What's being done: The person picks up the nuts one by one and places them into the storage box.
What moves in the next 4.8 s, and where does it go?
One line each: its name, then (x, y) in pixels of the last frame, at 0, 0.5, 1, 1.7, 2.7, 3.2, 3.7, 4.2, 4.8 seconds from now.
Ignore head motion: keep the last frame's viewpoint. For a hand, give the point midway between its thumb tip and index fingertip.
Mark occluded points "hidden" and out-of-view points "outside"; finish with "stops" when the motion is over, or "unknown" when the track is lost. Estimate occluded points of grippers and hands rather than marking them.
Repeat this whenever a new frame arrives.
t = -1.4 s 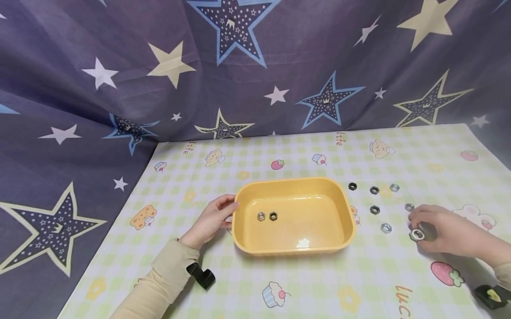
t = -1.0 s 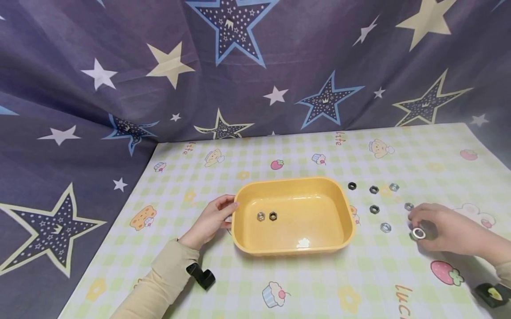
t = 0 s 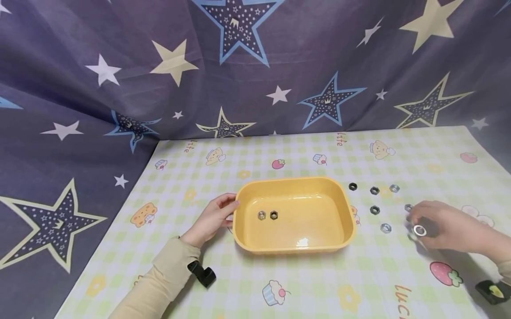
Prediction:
large silver hex nut: (419, 230) (413, 224) (398, 210) (358, 191) (300, 186) (275, 194) (258, 202) (255, 209) (259, 218)
right hand: (406, 232) (405, 227) (389, 212) (351, 192) (294, 187) (271, 195) (254, 203) (250, 210) (254, 219)

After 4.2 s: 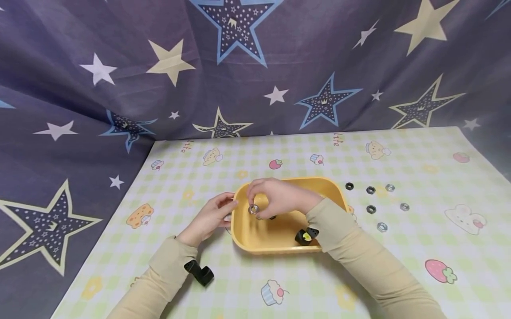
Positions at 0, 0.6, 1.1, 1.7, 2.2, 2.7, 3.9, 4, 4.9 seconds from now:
large silver hex nut: (253, 209) (257, 218) (259, 224) (261, 228) stops
right hand: (249, 211) (252, 220) (254, 227) (257, 228) (257, 230) (257, 230) (250, 217) (251, 215) (276, 191)

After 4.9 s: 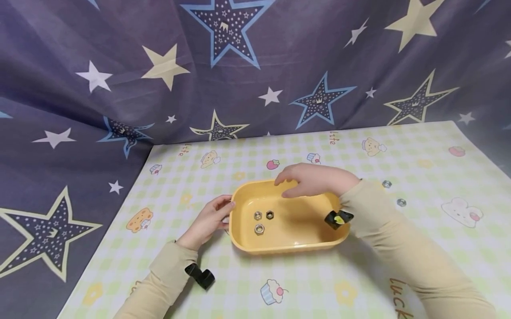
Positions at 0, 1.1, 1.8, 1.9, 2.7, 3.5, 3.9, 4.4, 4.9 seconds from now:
right hand: (272, 190) (335, 194) (371, 197) (375, 198) (390, 206) stops

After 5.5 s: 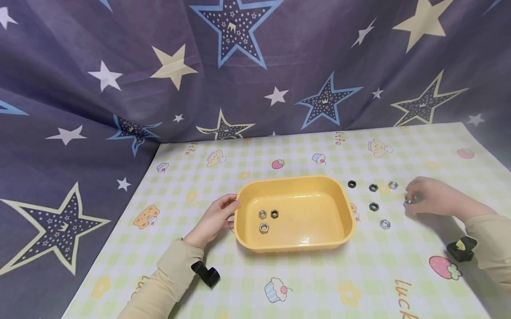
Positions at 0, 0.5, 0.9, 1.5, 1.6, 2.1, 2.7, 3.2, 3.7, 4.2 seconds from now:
small silver hex nut: (407, 203) (408, 201) (410, 199) (410, 197) (410, 197) (407, 192) (404, 186) (393, 181) (379, 180) (363, 180)
right hand: (398, 206) (399, 205) (400, 204) (398, 199) (398, 199) (398, 194) (395, 189) (386, 183) (372, 182) (356, 182)

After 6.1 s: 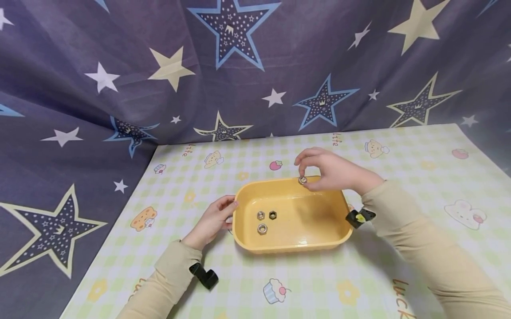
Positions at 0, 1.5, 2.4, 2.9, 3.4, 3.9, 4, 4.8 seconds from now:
small silver hex nut: (303, 180) (275, 198) (277, 216) (277, 222) (278, 227) stops
right hand: (297, 181) (270, 200) (273, 217) (274, 223) (274, 226) (273, 228) (272, 228) (266, 218)

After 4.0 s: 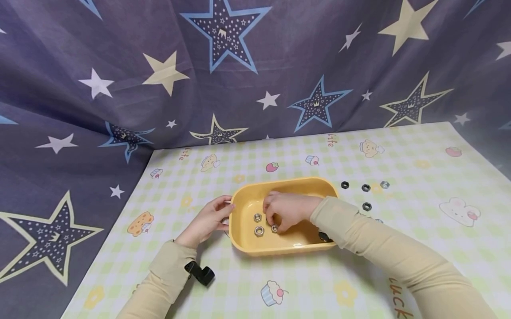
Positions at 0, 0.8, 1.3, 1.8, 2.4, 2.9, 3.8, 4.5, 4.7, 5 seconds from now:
right hand: (269, 229) (263, 220) (265, 209) (282, 207) (306, 196) (321, 197) (361, 195) (374, 181) stops

